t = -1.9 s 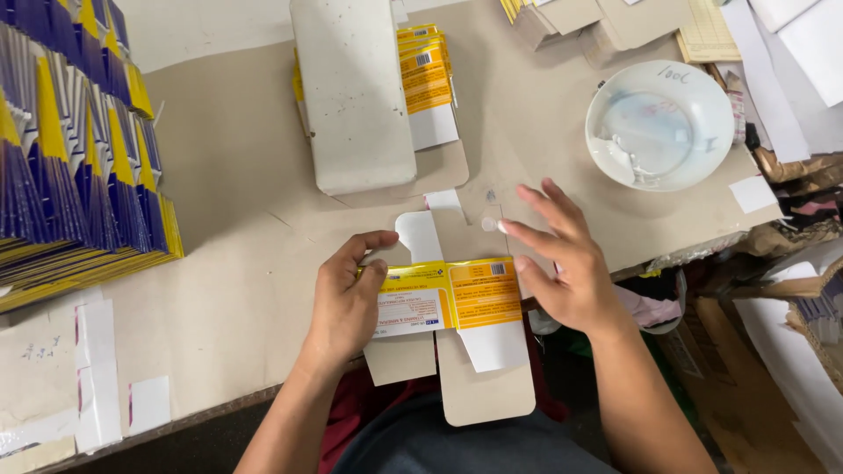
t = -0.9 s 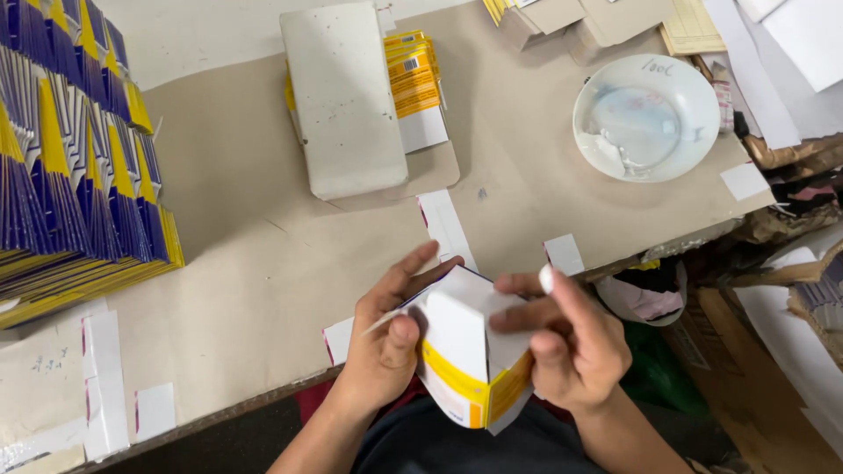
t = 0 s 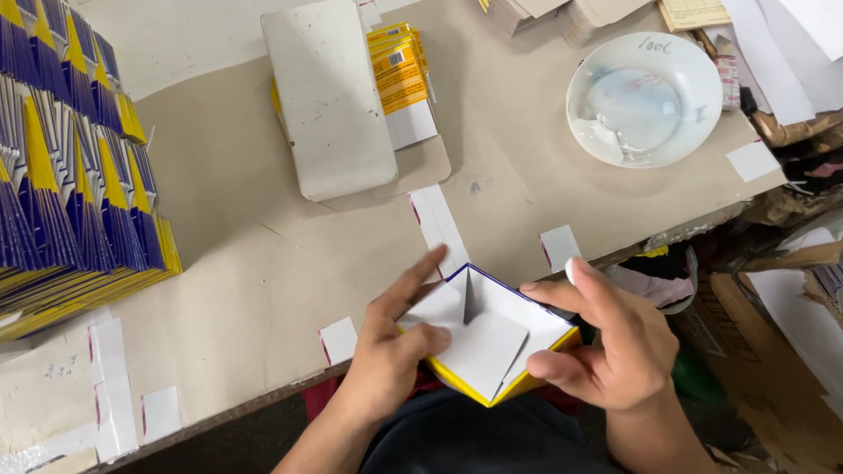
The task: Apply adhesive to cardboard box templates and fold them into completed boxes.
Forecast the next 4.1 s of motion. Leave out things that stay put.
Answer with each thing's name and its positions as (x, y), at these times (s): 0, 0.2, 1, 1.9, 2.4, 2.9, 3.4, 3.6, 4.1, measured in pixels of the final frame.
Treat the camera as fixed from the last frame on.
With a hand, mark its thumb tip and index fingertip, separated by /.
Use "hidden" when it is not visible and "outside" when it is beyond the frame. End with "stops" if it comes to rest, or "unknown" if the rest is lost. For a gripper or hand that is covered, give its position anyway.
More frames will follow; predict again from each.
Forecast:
white rectangular weight block: (329, 99) (329, 99) (319, 95) (346, 99) (327, 96) stops
yellow and white cardboard box template: (485, 340) (520, 340) (429, 51) (401, 88) stops
yellow and white cardboard box template: hidden hidden outside outside (517, 105) (486, 327) (429, 323) (450, 315) (460, 301)
left hand: (434, 325)/(445, 257) (448, 339)/(479, 291) (376, 104)/(260, 41) (401, 90)/(312, 48) (475, 156)/(366, 56) (418, 326)/(443, 349) (371, 305)/(358, 255) (381, 291)/(386, 254) (391, 266)/(401, 255)
right hand: (527, 334)/(591, 252) (578, 297)/(657, 246) (484, 24)/outside outside (600, 180)/(659, 75) (623, 263)/(615, 195) (596, 210)/(635, 146) (611, 194)/(637, 143) (593, 210)/(603, 163)

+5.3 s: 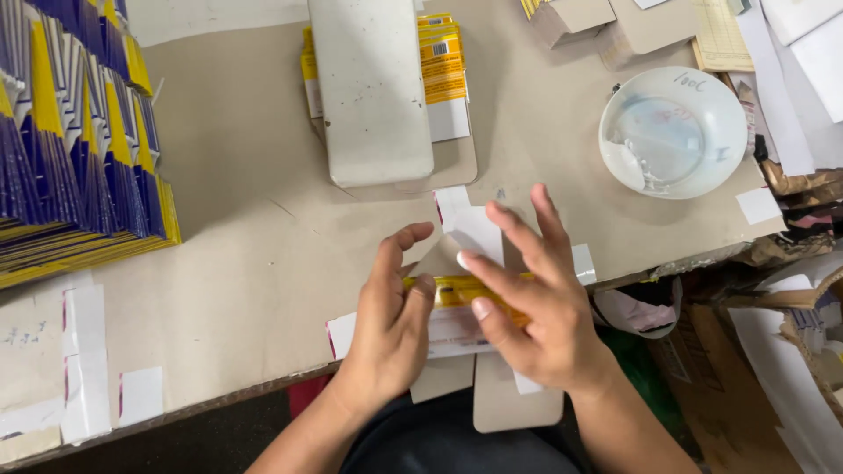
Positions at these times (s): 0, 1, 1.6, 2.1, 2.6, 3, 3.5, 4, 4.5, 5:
yellow and white cardboard box template: (464, 313) (509, 331) (528, 333) (557, 96) (440, 106) stops
yellow and white cardboard box template: (609, 7) (609, 7) (609, 7) (609, 7) (609, 7) outside (519, 76) (459, 336) (440, 318) (448, 318)
left hand: (423, 278)/(429, 232) (436, 303)/(435, 319) (455, 316)/(479, 296) (433, 104)/(329, 21) (423, 120)/(329, 37) (435, 121)/(342, 40) (446, 125)/(424, 56) (387, 291)/(410, 299) (377, 278)/(392, 259) (378, 270)/(386, 241)
right hand: (483, 296)/(468, 255) (591, 296)/(618, 249) (614, 284)/(659, 246) (596, 80)/outside (484, 44)/outside (638, 14)/outside (579, 177)/(640, 94) (515, 310)/(531, 233) (499, 278)/(491, 239) (506, 278)/(495, 242)

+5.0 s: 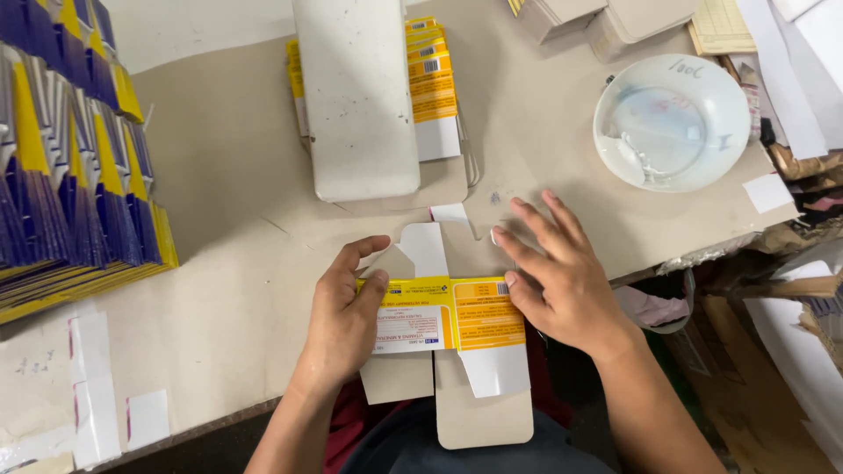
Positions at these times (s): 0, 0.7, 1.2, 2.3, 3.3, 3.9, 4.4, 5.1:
white rectangular weight block: (356, 95) (356, 95) (356, 95) (356, 95) (346, 83) stops
yellow and white cardboard box template: (452, 319) (481, 331) (471, 357) (517, 294) (430, 88) stops
yellow and white cardboard box template: (606, 5) (606, 5) (606, 5) (606, 5) (606, 5) outside (480, 338) (468, 295)
left hand: (381, 270)/(388, 239) (392, 299)/(387, 239) (411, 332)/(417, 280) (438, 257)/(446, 243) (410, 109)/(302, 38) (436, 75)/outside (413, 304)/(426, 332) (409, 263)/(418, 233)
right hand: (513, 271)/(500, 235) (519, 305)/(518, 244) (563, 316)/(590, 254) (592, 266)/(650, 187) outside outside (571, 328)/(573, 231) (621, 185)/(649, 140)

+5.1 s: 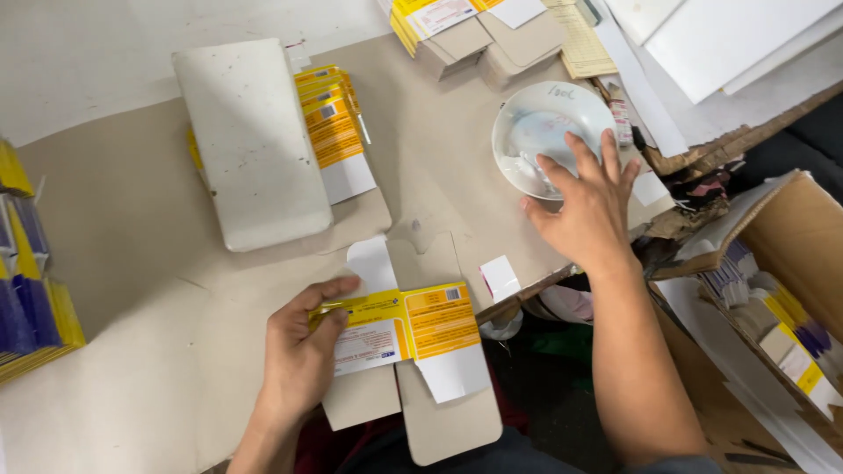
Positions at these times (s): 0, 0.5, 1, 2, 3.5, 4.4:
white rectangular weight block: (254, 145) (254, 145) (254, 145) (254, 145) (254, 145) (269, 155)
yellow and white cardboard box template: (402, 332) (410, 333) (411, 333) (396, 377) (447, 203) (331, 157)
left hand: (339, 310)/(346, 279) (340, 304)/(343, 272) (341, 302)/(346, 270) (320, 357)/(324, 278) (326, 173)/(220, 119) (334, 169)/(227, 112)
right hand: (526, 208)/(541, 166) (521, 244)/(519, 205) (467, 281)/(448, 261) (465, 320)/(479, 257) (502, 170)/(548, 102) (508, 22)/outside

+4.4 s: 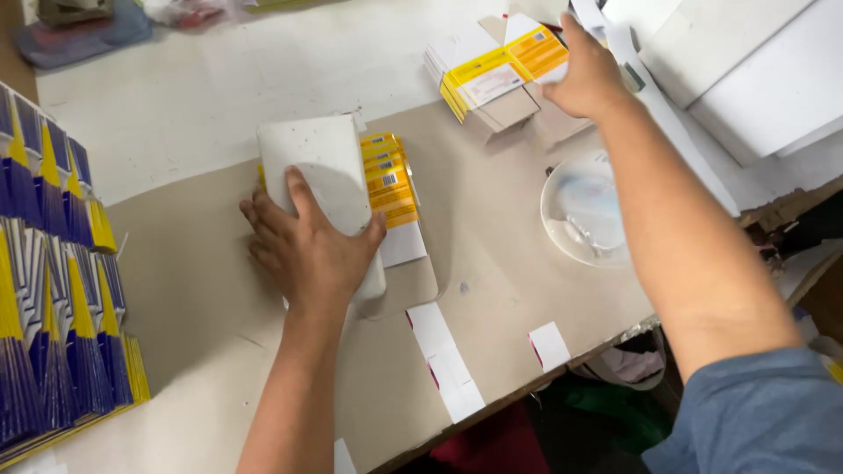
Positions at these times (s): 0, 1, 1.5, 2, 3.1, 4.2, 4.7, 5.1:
white rectangular weight block: (321, 208) (314, 225) (314, 225) (314, 225) (314, 225) (314, 225) (299, 203) (280, 202)
yellow and white cardboard box template: (511, 74) (451, 429) (428, 406) (428, 402) (470, 435) (497, 364) (411, 180) (384, 193)
left hand: (380, 221)/(289, 170) (378, 417)/(390, 419) (366, 379)/(361, 333) (359, 365)/(370, 337) (410, 425)/(416, 387) (389, 313)/(391, 289) (352, 229)/(246, 175) (329, 227)/(226, 187)
right hand: (540, 88)/(569, 12) (558, 419)/(528, 308) (484, 353)/(475, 310) (494, 347)/(477, 320) (533, 375)/(539, 311) (558, 319)/(592, 253) (438, 148)/(472, 88) (435, 143)/(456, 64)

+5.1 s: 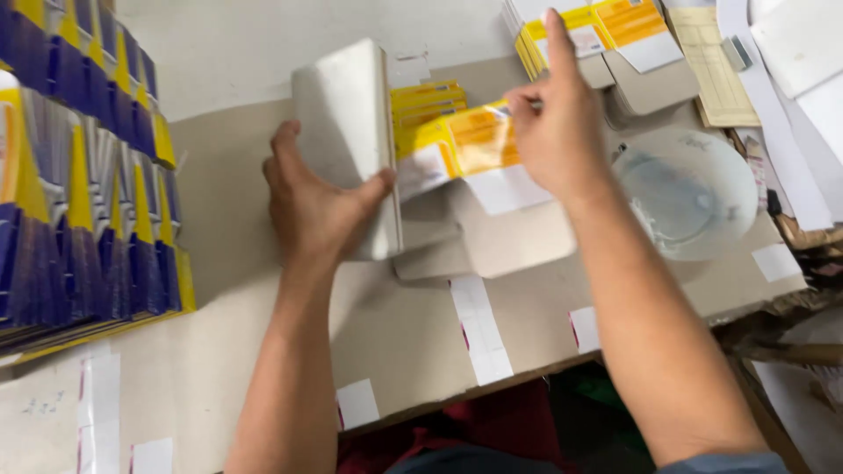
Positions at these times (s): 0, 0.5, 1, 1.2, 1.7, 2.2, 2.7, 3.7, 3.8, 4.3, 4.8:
white rectangular weight block: (348, 149) (389, 156) stops
yellow and white cardboard box template: (454, 155) (458, 172) stops
yellow and white cardboard box template: (599, 37) (599, 37) (638, 4) (631, 58) (501, 401) (491, 353) (491, 359) (487, 379) (484, 382) (487, 401) (503, 385)
left hand: (389, 183)/(294, 127) (443, 192)/(363, 131) (438, 191)/(371, 139) (468, 215)/(415, 134) (423, 363)/(430, 354) (417, 317)/(413, 263) (418, 308)/(434, 293) (425, 322)/(434, 268) (429, 330)/(434, 269) (423, 331)/(419, 275) (418, 317)/(430, 324)
right hand: (513, 109)/(557, 20) (528, 80)/(579, 14) (672, 43)/outside (658, 122)/(764, 25) (572, 377)/(568, 293) (621, 246)/(650, 192) (631, 230)/(649, 191) (501, 344)/(480, 305) (483, 343)/(459, 306) (548, 341)/(579, 282) (582, 357)/(621, 316)

